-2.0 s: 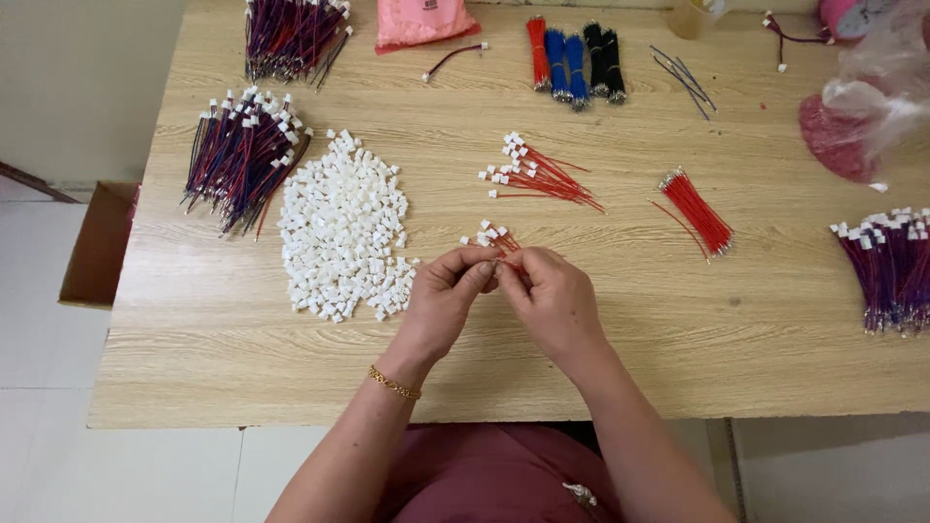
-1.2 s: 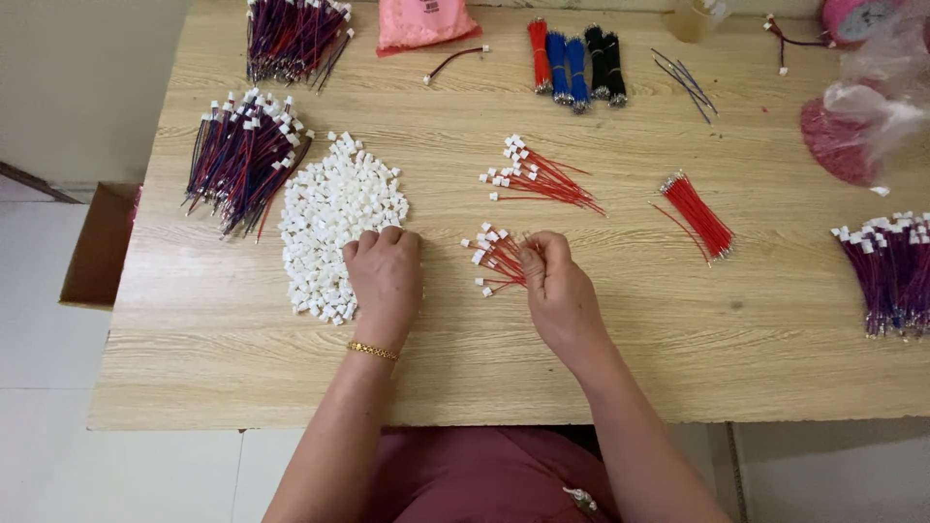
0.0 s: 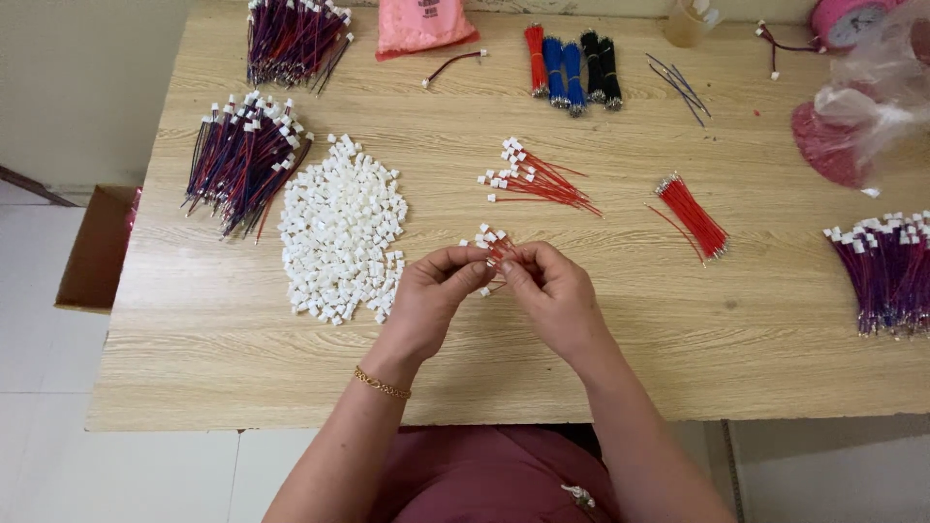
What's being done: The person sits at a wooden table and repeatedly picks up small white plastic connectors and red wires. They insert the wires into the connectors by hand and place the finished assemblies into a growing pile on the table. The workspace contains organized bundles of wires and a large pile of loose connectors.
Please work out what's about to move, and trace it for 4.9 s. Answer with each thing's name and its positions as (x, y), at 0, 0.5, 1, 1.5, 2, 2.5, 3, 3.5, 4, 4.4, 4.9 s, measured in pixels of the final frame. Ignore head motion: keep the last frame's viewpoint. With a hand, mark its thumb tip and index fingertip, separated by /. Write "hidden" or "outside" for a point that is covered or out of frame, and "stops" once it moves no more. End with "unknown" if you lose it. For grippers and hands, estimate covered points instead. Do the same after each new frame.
small pile of red wires with white connectors: (497, 247) (497, 247) (497, 247) (497, 247) (497, 247) (497, 247) (497, 247) (497, 247) (496, 249) (520, 234) (526, 231)
left hand: (489, 263)/(489, 251) (479, 266)/(481, 246) (483, 265)/(482, 248) (483, 269)/(494, 253) (480, 268)/(489, 254) (480, 267)/(493, 255) (481, 264)/(493, 255) (484, 267)/(494, 257) (432, 295)/(418, 264) (428, 269)/(426, 262) (462, 276)/(462, 264)
right hand: (506, 265)/(504, 260) (505, 262)/(502, 264) (508, 269)/(507, 271) (511, 273)/(512, 273) (508, 274)/(511, 276) (506, 275)/(509, 273) (505, 271)/(508, 270) (499, 271)/(503, 265) (508, 267)/(503, 255) (510, 262)/(502, 256) (495, 280)/(501, 278)

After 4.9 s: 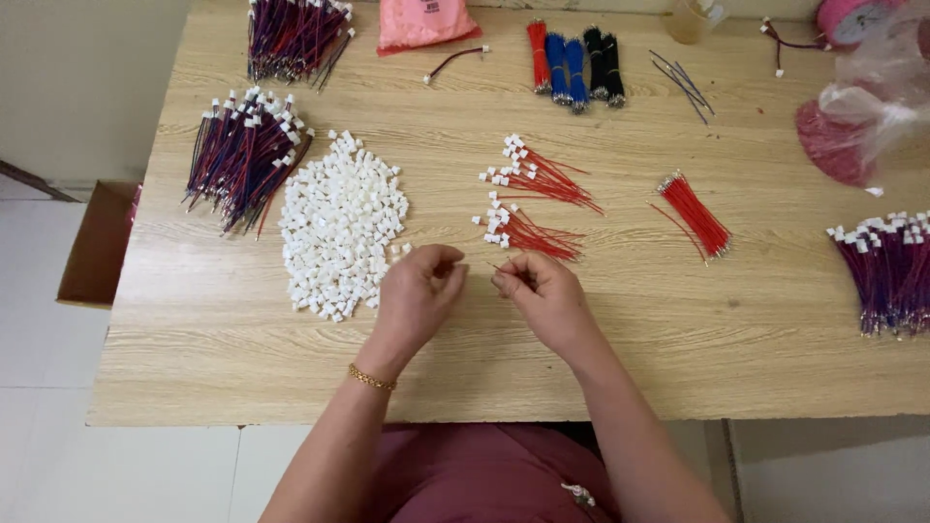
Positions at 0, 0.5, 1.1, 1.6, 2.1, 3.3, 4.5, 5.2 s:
white plastic connector: (459, 263) (490, 268) (484, 263) (486, 266) (489, 271) (505, 236) hidden hidden
red wire: (497, 267) (500, 271) (499, 268) (498, 274) (497, 273) (518, 236) hidden hidden
left hand: (463, 273)/(463, 261) (485, 273)/(491, 259) (477, 268)/(481, 250) (483, 272)/(483, 257) (487, 273)/(488, 261) (413, 252)/(412, 246) (476, 260)/(484, 246) (481, 261)/(485, 251)
right hand: (496, 278)/(502, 276) (494, 279)/(496, 258) (508, 270)/(506, 272) (505, 277)/(506, 278) (502, 276)/(506, 276) (520, 241)/(514, 234) (500, 267)/(501, 268) (502, 269)/(504, 270)

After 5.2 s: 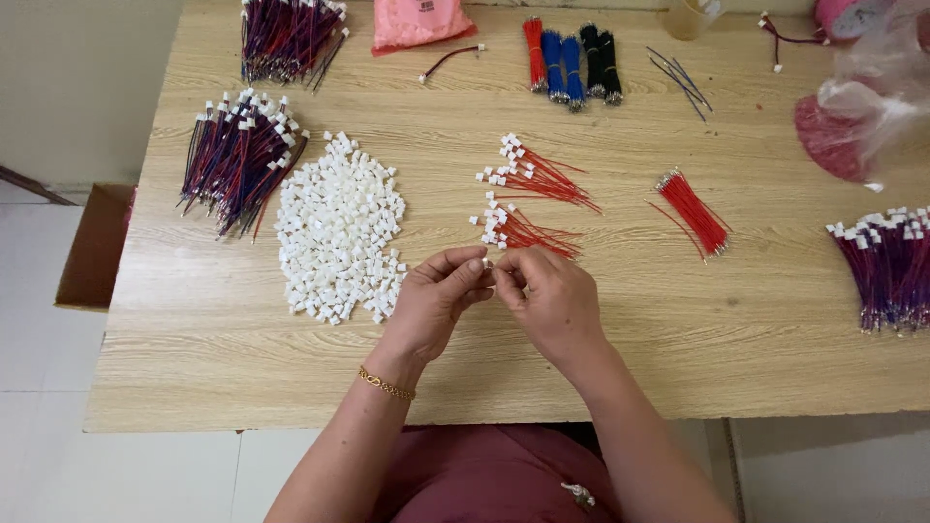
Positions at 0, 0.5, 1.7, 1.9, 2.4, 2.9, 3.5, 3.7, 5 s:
small pile of red wires with white connectors: (525, 230) (525, 230) (547, 163) (548, 182) stops
handful of red wires: hidden hidden hidden (680, 179) (696, 184) (779, 160) (577, 243) (513, 257) (513, 272)
left hand: (478, 263)/(482, 253) (488, 260)/(491, 248) (493, 302)/(498, 288) (500, 302)/(507, 292) (507, 307)/(514, 300) (505, 310)/(512, 304) (463, 259)/(460, 234) (435, 270)/(431, 254) (476, 277)/(480, 271)
right hand: (499, 271)/(501, 273) (496, 268)/(500, 268) (576, 174)/(566, 169) (662, 184)/(688, 171) (698, 180)/(701, 186) (777, 167)/(768, 167) (564, 251)/(565, 239) (509, 260)/(502, 261) (492, 278)/(491, 279)

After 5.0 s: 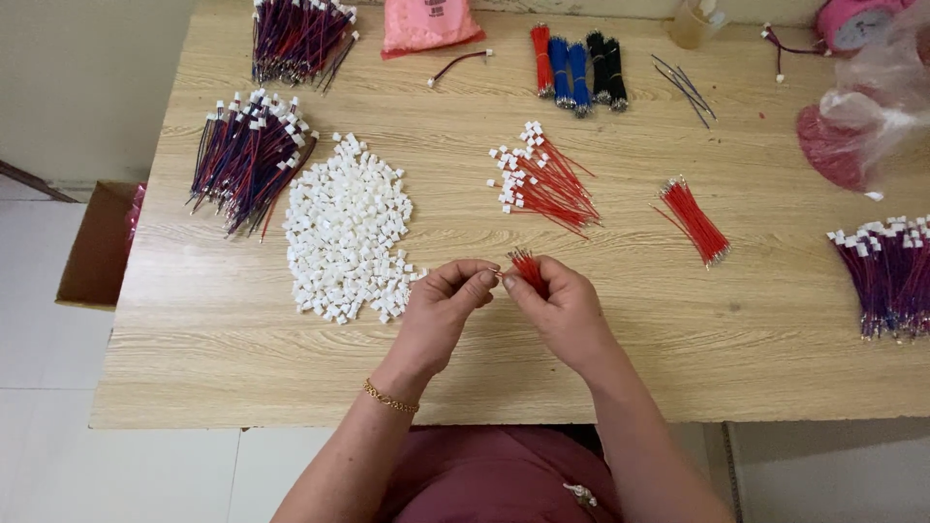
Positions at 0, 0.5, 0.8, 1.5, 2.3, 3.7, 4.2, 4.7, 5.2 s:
handful of red wires: (529, 270) (535, 268) (532, 272) (512, 279) (534, 252) (520, 274) stops
white plastic connector: (494, 275) (492, 275) (490, 274) (492, 276) (468, 274) stops
left hand: (492, 274)/(495, 268) (485, 274)/(493, 263) (481, 275)/(488, 261) (485, 276)/(492, 267) (427, 283)/(419, 273) (487, 272)/(495, 269) (488, 275)/(492, 268) (474, 273)/(479, 258) (475, 275)/(487, 262)
right hand: (508, 276)/(508, 276) (513, 276)/(514, 277) (513, 275)/(513, 277) (495, 279)/(506, 280) (527, 258)/(524, 262) (506, 280)/(502, 279) (502, 277)/(503, 273) (511, 276)/(507, 278) (504, 281)/(505, 282)

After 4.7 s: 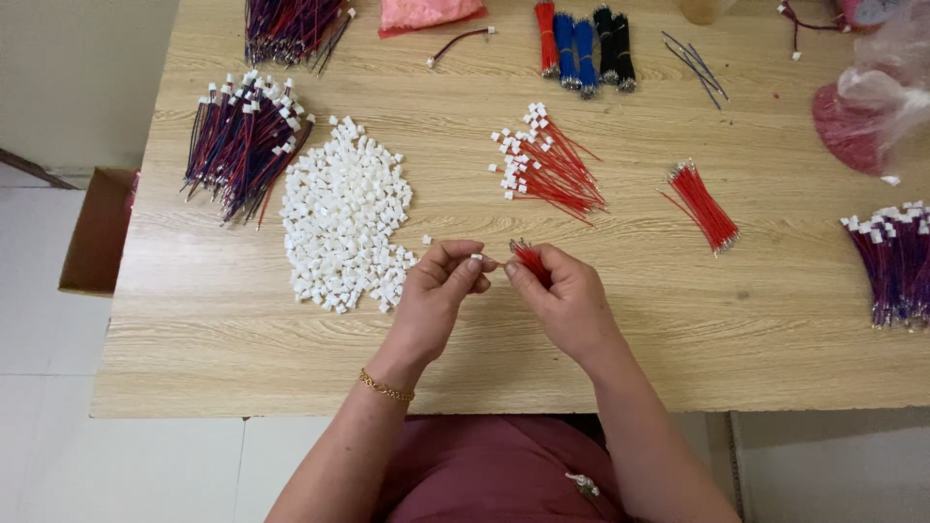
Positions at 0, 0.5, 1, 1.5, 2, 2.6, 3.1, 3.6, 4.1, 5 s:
handful of red wires: (530, 260) (526, 265) (522, 266) (518, 268) (567, 228) (517, 252) (527, 261) stops
white plastic connector: (477, 257) (485, 265) (496, 268) (493, 268) (471, 236) stops
red wire: (500, 263) (500, 265) (512, 264) (511, 263) (506, 244) stops
white plastic connector: (426, 238) (426, 238) (426, 238) (426, 238) (432, 243) (439, 249) (494, 262) (479, 251) (485, 256) (491, 261)
left hand: (475, 262)/(479, 246) (475, 264)/(488, 251) (489, 271)/(499, 256) (489, 269)/(497, 256) (440, 243)/(445, 223) (458, 251)/(460, 242) (495, 260)/(497, 253) (470, 252)/(478, 242) (478, 258)/(480, 247) (486, 263)/(489, 252)
right hand: (512, 266)/(508, 268) (505, 271)/(506, 272) (503, 266)/(516, 276) (500, 270)/(505, 272) (560, 233)/(552, 234) (511, 259)/(508, 261) (505, 268)/(506, 263) (503, 263)/(499, 264) (508, 266)/(509, 267) (502, 265)/(511, 273)

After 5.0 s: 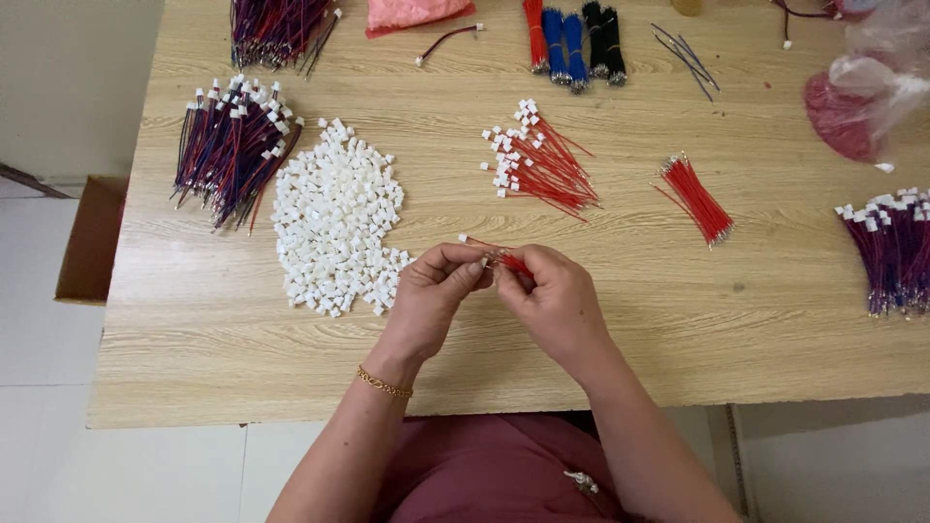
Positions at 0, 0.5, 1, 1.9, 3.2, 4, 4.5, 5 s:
handful of red wires: (516, 266) (511, 261) (551, 235) (525, 266) (513, 270) (524, 252) (544, 233) (531, 255)
white plastic connector: (484, 261) (487, 258) (477, 242) stops
white plastic connector: hidden hidden (414, 261) (470, 246) (484, 263) (482, 256) (449, 265) (449, 265)
left hand: (479, 263)/(481, 252) (483, 259)/(485, 250) (426, 276)/(415, 237) (466, 249)/(472, 235) (474, 253)/(475, 255) (483, 254)/(481, 249) (413, 264)/(405, 256) (451, 250)/(449, 236)
right hand: (494, 265)/(503, 273) (496, 258)/(500, 260) (542, 239)/(543, 222) (499, 262)/(501, 261) (506, 269)/(508, 267) (514, 255)/(509, 253) (540, 236)/(537, 240) (507, 266)/(506, 256)

